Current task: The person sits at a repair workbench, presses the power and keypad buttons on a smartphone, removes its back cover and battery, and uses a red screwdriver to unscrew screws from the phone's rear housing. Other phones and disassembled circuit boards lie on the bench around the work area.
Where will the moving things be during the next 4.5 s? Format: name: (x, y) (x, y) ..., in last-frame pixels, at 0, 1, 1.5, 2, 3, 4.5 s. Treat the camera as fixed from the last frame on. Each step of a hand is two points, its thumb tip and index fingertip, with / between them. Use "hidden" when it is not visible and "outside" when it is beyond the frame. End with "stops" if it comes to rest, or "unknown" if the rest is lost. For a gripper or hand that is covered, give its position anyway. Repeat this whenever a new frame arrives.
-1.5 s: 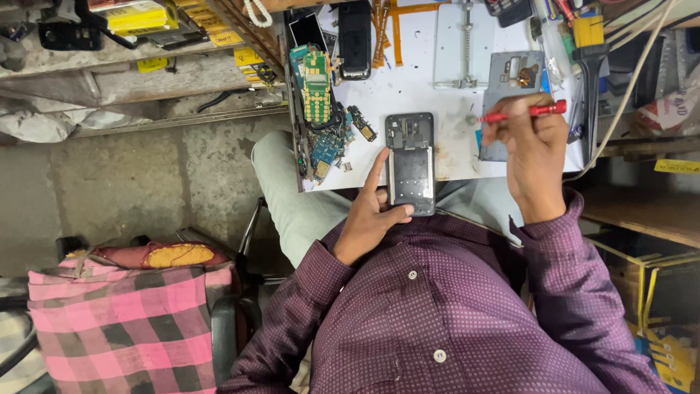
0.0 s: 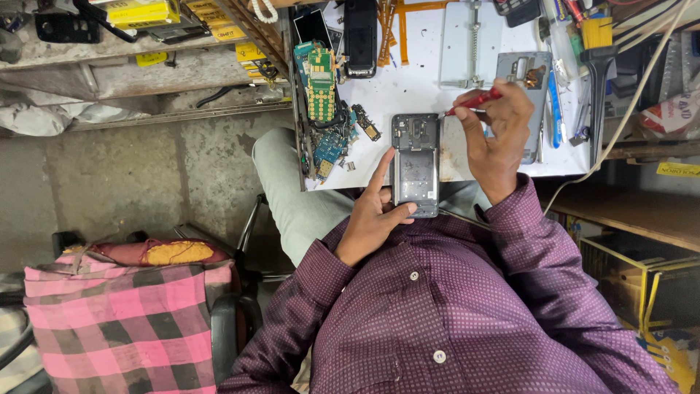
dark smartphone with open back: (416, 165) (416, 164) (416, 163) (416, 164) (415, 163) (377, 140)
red precision screwdriver: (474, 101) (457, 97) (461, 92) (463, 93) (463, 92) (573, 79)
left hand: (412, 208)/(386, 149) (413, 205)/(383, 148) (413, 205)/(384, 148) (413, 205)/(384, 150) (412, 204)/(385, 150) (379, 184)/(367, 154)
right hand: (461, 110)/(496, 85) (450, 105)/(473, 74) (450, 105)/(478, 70) (455, 105)/(485, 70) (452, 107)/(484, 68) (542, 84)/(576, 67)

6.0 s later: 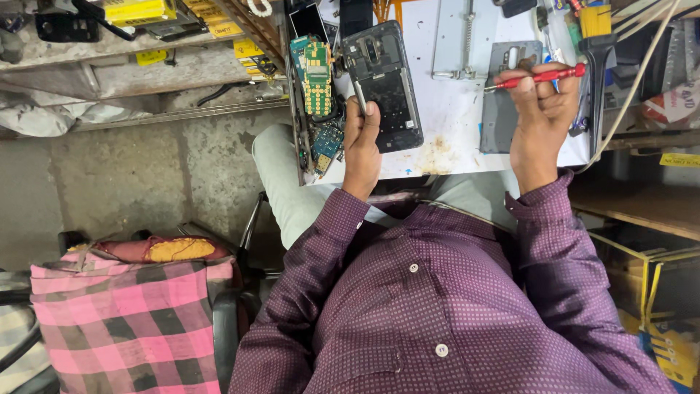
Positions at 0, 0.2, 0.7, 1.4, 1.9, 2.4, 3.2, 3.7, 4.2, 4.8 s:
dark smartphone with open back: (383, 88) (382, 88) (383, 88) (412, 129) (416, 147) (415, 152) (410, 155) (409, 133) stops
red precision screwdriver: (534, 78) (551, 71) (557, 69) (576, 85) (591, 77) (584, 76) (597, 73) (598, 76) (602, 85) (630, 88)
left hand: (371, 105)/(378, 110) (371, 104)/(378, 111) (371, 105)/(376, 111) (402, 142)/(406, 129) (407, 160)/(408, 141) (408, 164)/(404, 135) (416, 215)/(379, 138) (415, 193)/(375, 136) (520, 125)/(515, 104) (521, 104)/(518, 99)
right hand: (525, 79)/(540, 72) (543, 70)/(557, 67) (552, 68)/(566, 62) (565, 88)/(573, 87) (580, 78)/(580, 83) (575, 82)/(578, 81) (589, 79)/(586, 79) (590, 81)/(588, 82) (612, 85)/(594, 89) (631, 89)/(614, 92)

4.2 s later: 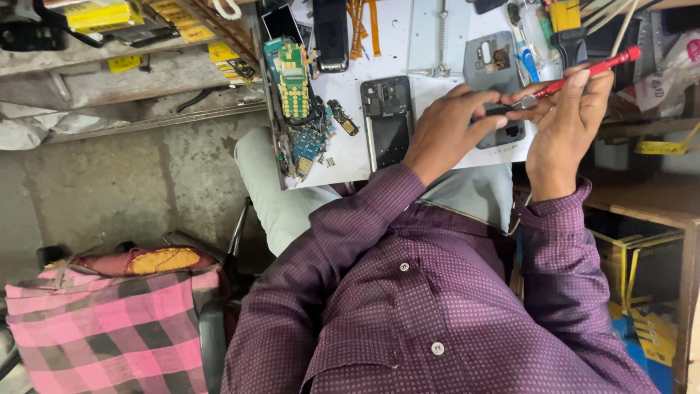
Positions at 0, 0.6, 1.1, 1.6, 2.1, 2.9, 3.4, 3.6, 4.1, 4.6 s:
dark smartphone with open back: (388, 127) (388, 127) (388, 127) (398, 130) stops
red precision screwdriver: (576, 78) (602, 79) (524, 101) (463, 88) (453, 90) (427, 92) (425, 89) (428, 90) (433, 85) (432, 81)
left hand: (499, 120)/(493, 99) (500, 99)/(496, 94) (416, 148)/(402, 118) (420, 179)/(389, 127) (426, 188)/(391, 125) (423, 191)/(387, 121) stops
right hand: (585, 77)/(569, 81) (604, 81)/(588, 84) (512, 102)/(543, 86) (453, 95)/(491, 64) (443, 99)/(474, 71) (424, 100)/(432, 73) (425, 99)/(432, 66) (424, 96)/(434, 64) (426, 98)/(445, 57) (425, 100)/(449, 52)

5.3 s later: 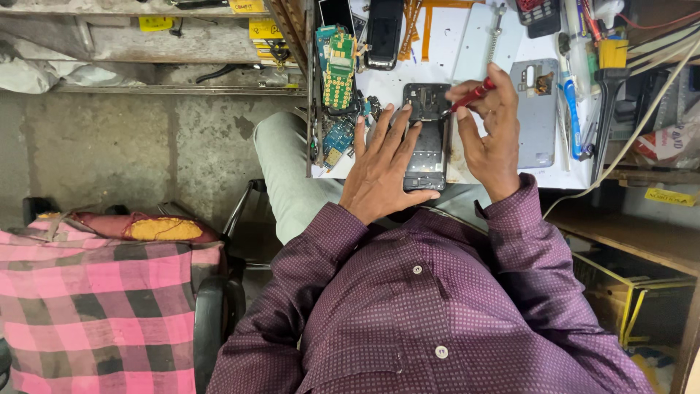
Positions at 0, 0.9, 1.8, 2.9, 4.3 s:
dark smartphone with open back: (427, 137) (425, 137) (424, 135) (414, 104) (422, 137)
red precision screwdriver: (470, 96) (471, 95) (473, 92) (595, 113) (479, 94)
left hand: (438, 198)/(414, 124) (437, 197)/(414, 122) (435, 188)/(410, 121) (479, 135)/(477, 133) (425, 196)/(408, 143)
right hand: (457, 111)/(490, 69) (459, 109)/(491, 67) (456, 108)/(500, 64) (563, 121)/(654, 104) (455, 108)/(511, 71)

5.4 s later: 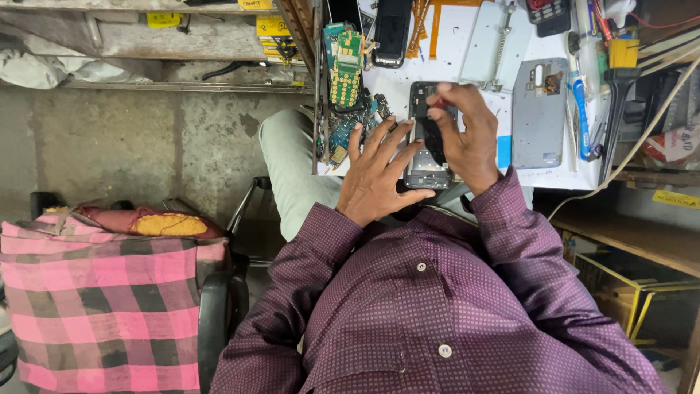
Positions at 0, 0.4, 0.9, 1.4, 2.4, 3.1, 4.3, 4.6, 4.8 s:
red precision screwdriver: (440, 103) (442, 102) (447, 98) (446, 99) (450, 93) stops
right hand: (433, 111)/(445, 86) (438, 108)/(453, 80) (441, 107)/(457, 77) (437, 108)/(455, 73) (436, 111)/(461, 70) (442, 107)/(463, 65) stops

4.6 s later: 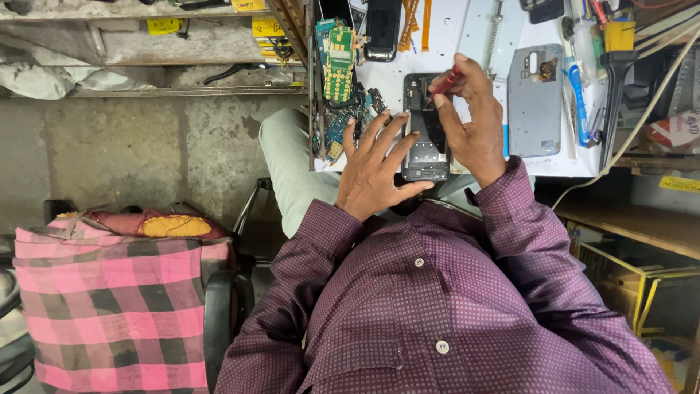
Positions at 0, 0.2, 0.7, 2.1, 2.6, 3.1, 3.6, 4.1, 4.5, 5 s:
red precision screwdriver: (444, 84) (446, 84) (481, 84) (560, 94) (461, 75) (450, 77) (432, 85) (433, 79) (430, 79) (425, 78)
left hand: (432, 186)/(413, 136) (432, 186)/(414, 136) (424, 144)/(415, 118) (427, 159)/(411, 124) (439, 184)/(414, 135) stops
right hand: (436, 99)/(458, 57) (435, 101)/(461, 58) (467, 97)/(520, 54) (535, 105)/(613, 83) (447, 89)/(491, 46) (438, 92)/(470, 51) (426, 97)/(437, 65) (422, 91)/(435, 59) (424, 91)/(431, 59) (420, 95)/(425, 61)

